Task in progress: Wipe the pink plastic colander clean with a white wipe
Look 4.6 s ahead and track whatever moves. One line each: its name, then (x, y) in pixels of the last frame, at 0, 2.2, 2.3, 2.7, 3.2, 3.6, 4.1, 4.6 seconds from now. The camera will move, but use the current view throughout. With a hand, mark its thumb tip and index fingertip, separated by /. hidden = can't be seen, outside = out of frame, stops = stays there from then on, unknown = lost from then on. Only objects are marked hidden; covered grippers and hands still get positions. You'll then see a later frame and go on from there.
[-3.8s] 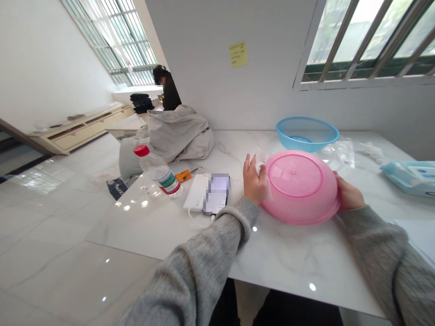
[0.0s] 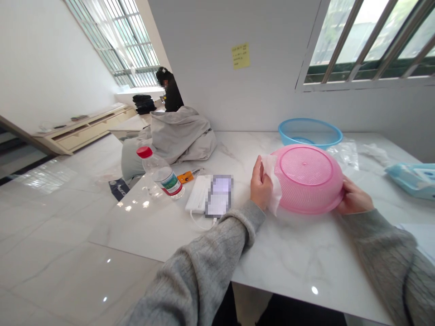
white wipe: (272, 183) (290, 176) (292, 176) (294, 180) (298, 181) (299, 181) (305, 181) (306, 181)
left hand: (272, 170)/(260, 157) (264, 168)/(268, 179) (266, 168)/(270, 179) (273, 171)/(276, 184) (263, 168)/(269, 184) (269, 167)/(271, 186) (279, 172)/(272, 175) (274, 169)/(269, 177)

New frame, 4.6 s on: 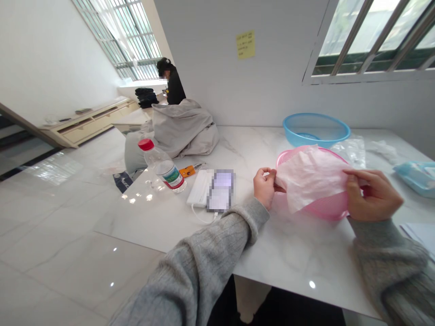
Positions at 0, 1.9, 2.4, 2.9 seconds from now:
white wipe: (311, 177) (308, 172) (304, 172) (300, 174)
left hand: (277, 164)/(272, 172) (278, 165)/(277, 167) (282, 168)/(276, 164) (268, 160)/(275, 161)

